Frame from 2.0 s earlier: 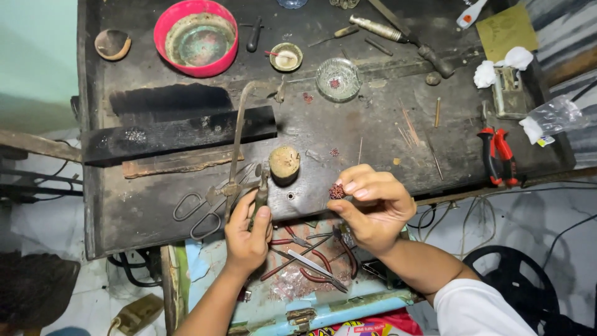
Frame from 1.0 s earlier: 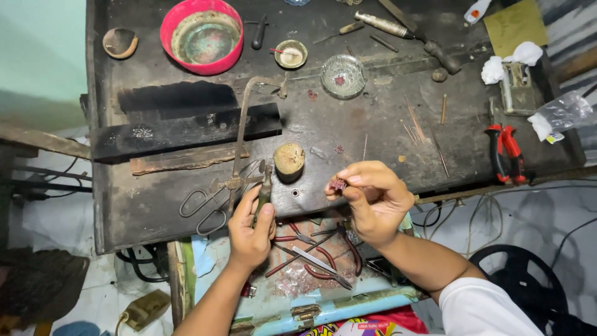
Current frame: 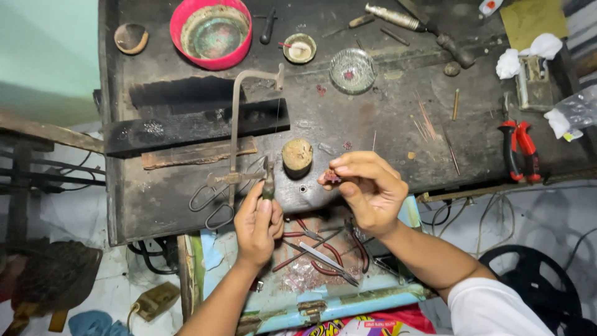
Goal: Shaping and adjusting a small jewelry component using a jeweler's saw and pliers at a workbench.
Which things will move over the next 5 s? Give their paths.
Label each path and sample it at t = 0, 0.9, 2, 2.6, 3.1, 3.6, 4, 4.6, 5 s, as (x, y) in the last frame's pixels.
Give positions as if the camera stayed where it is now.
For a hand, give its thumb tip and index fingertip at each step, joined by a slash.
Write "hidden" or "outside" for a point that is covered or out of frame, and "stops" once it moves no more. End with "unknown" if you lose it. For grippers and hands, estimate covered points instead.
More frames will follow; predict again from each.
jeweler's saw with green handle: (248, 157) (283, 176) (282, 181) (279, 182) (280, 186) (277, 192) (243, 153) (252, 161) (254, 161)
small reddish filigree jewelry piece: (331, 176) (306, 146) (305, 145) (305, 144) (305, 145) (305, 145) (332, 147) (346, 189) (347, 194)
left hand: (265, 202)/(269, 178) (296, 226)/(291, 196) (293, 233)/(290, 204) (291, 234)/(290, 205) (291, 239)/(288, 209) (289, 243)/(289, 213) (260, 202)/(259, 179) (266, 203)/(266, 185) (265, 204)/(264, 185)
right hand: (338, 184)/(336, 175) (311, 148)/(312, 144) (311, 150)/(313, 149) (311, 149)/(314, 149) (310, 149)/(313, 148) (312, 149)/(314, 148) (331, 153)/(340, 152) (342, 200)/(363, 196) (340, 207)/(365, 202)

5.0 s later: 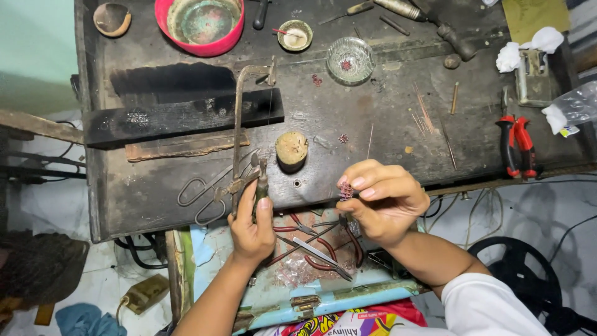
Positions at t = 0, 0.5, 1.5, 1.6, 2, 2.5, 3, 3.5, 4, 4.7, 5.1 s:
jeweler's saw with green handle: (247, 154) (246, 155) (250, 158) (249, 155) (247, 156) (230, 156) (208, 148) (208, 153) (212, 152) stops
small reddish filigree jewelry piece: (345, 191) (338, 185) (337, 188) (336, 185) (331, 167) (330, 157) (337, 129) (386, 96) (367, 98) (338, 132) (342, 128)
left hand: (258, 199)/(257, 180) (260, 201)/(258, 181) (259, 200)/(256, 180) (261, 202)/(258, 182) (267, 201)/(259, 182) (260, 204)/(249, 184) (226, 198)/(226, 191) (215, 196)/(217, 195) (219, 197)/(220, 191) (221, 194)/(218, 194) (221, 193)/(217, 194)
right hand: (338, 205)/(364, 200) (327, 197)/(358, 200) (319, 199)/(356, 206) (320, 200)/(356, 206) (331, 174)/(352, 175) (333, 162)/(338, 147) (340, 139)/(345, 127) (385, 98)/(389, 87) (361, 104)/(366, 90) (336, 137)/(330, 122) (340, 132)/(335, 118)

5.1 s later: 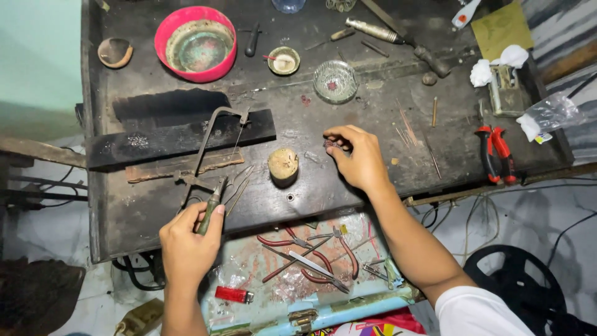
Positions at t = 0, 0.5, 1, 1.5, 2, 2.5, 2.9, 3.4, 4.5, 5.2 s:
small reddish filigree jewelry piece: (332, 86) (332, 86) (332, 86) (334, 80) (304, 181) (292, 204) (286, 207) (285, 209) (290, 211) (290, 197)
left hand: (218, 209)/(213, 210) (215, 210)/(207, 209) (218, 213)/(209, 206) (216, 213)/(209, 207) (290, 226)/(284, 214) (287, 209)/(287, 205) (282, 207)/(283, 206) (280, 207)/(282, 208) (284, 211)/(283, 212) (278, 206)/(279, 206)
right hand: (329, 147)/(324, 135) (328, 150)/(324, 133) (345, 102)/(346, 90) (332, 84)/(334, 80) (306, 184)/(305, 172) (290, 211)/(293, 198) (287, 213)/(289, 202) (286, 212)/(290, 204) (290, 217)/(294, 208) (290, 204)/(290, 199)

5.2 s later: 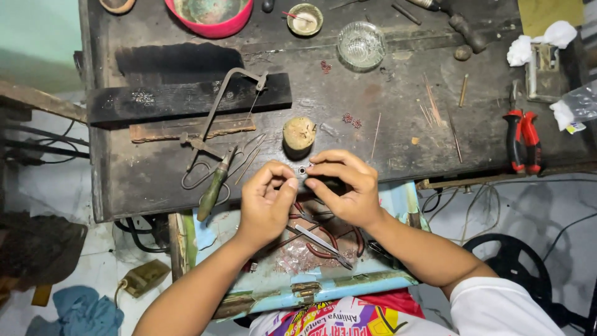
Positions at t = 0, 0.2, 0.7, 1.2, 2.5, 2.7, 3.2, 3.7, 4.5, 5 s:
small reddish filigree jewelry piece: (311, 169) (308, 174) (397, 76) (312, 167) (341, 137) (394, 81) (319, 158) (302, 174) stops
left hand: (292, 178)/(293, 179) (298, 180)/(298, 179) (295, 172)/(297, 170) (295, 174)/(296, 169) (293, 168)/(296, 166) (294, 169)/(297, 167) (294, 170)/(295, 165) (298, 179)/(296, 179) stops
right hand: (307, 177)/(308, 171) (307, 178)/(308, 177) (400, 76)/(398, 70) (312, 167)/(315, 156) (343, 130)/(342, 132) (393, 84)/(393, 81) (316, 157)/(317, 147) (301, 181)/(305, 174) (299, 183)/(304, 177) (302, 178)/(304, 173)

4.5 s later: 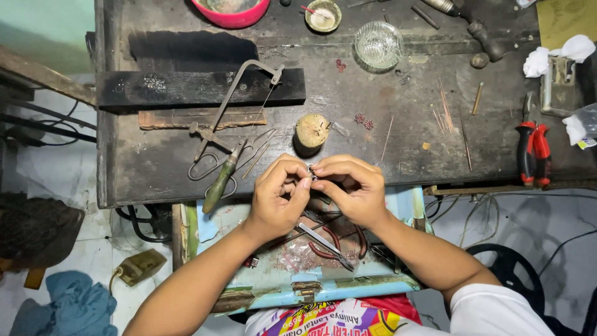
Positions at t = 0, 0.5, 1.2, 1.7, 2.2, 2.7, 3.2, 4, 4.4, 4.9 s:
small reddish filigree jewelry piece: (312, 173) (313, 171) (313, 171) (410, 87) (346, 146) (312, 174) (312, 169) (401, 114) (355, 151) (345, 158)
left hand: (306, 177)/(305, 178) (305, 175)/(304, 176) (307, 176)/(307, 178) (300, 163)/(302, 162) (308, 171)/(308, 166) (305, 172)/(305, 171) (305, 173)/(305, 174) (304, 164)/(306, 164) stops
right hand: (311, 180)/(317, 174) (315, 175)/(317, 170) (313, 177)/(316, 173) (411, 90)/(410, 84) (344, 144)/(351, 138) (311, 178)/(316, 164) (312, 172)/(311, 169) (406, 109)/(412, 98) (351, 153)/(362, 146) (344, 161)/(363, 150)

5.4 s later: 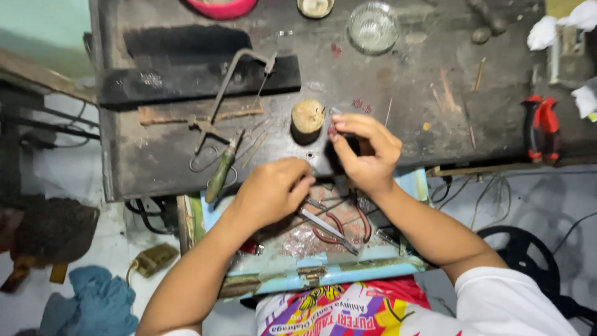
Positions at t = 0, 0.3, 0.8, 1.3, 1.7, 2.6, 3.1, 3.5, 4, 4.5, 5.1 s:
small reddish filigree jewelry piece: (333, 133) (334, 132) (340, 135) (338, 145) (332, 149) (331, 149) (332, 152) (332, 151) (331, 152) (332, 154) (328, 161)
thin needle file with rusty handle: (306, 219) (306, 219) (329, 199) (321, 193) (318, 191) (318, 190) (314, 193) (314, 191) (317, 190) (329, 194) (326, 202)
left hand: (308, 179)/(308, 176) (315, 207)/(313, 204) (333, 212)/(331, 205) (320, 183)/(325, 165) (318, 181)/(325, 164) (320, 179)/(327, 168) (318, 177)/(328, 168) (318, 176)/(330, 168) (322, 180)/(327, 169) (331, 190)/(338, 184) (330, 190)/(340, 185)
right hand: (329, 129)/(336, 128) (331, 130)/(339, 129) (340, 138)/(358, 124) (334, 146)/(346, 141) (329, 151)/(339, 147) (329, 154)/(338, 150) (330, 154)/(337, 151) (331, 153)/(338, 151) (328, 154)/(337, 150) (327, 158)/(342, 142) (326, 163)/(354, 146)

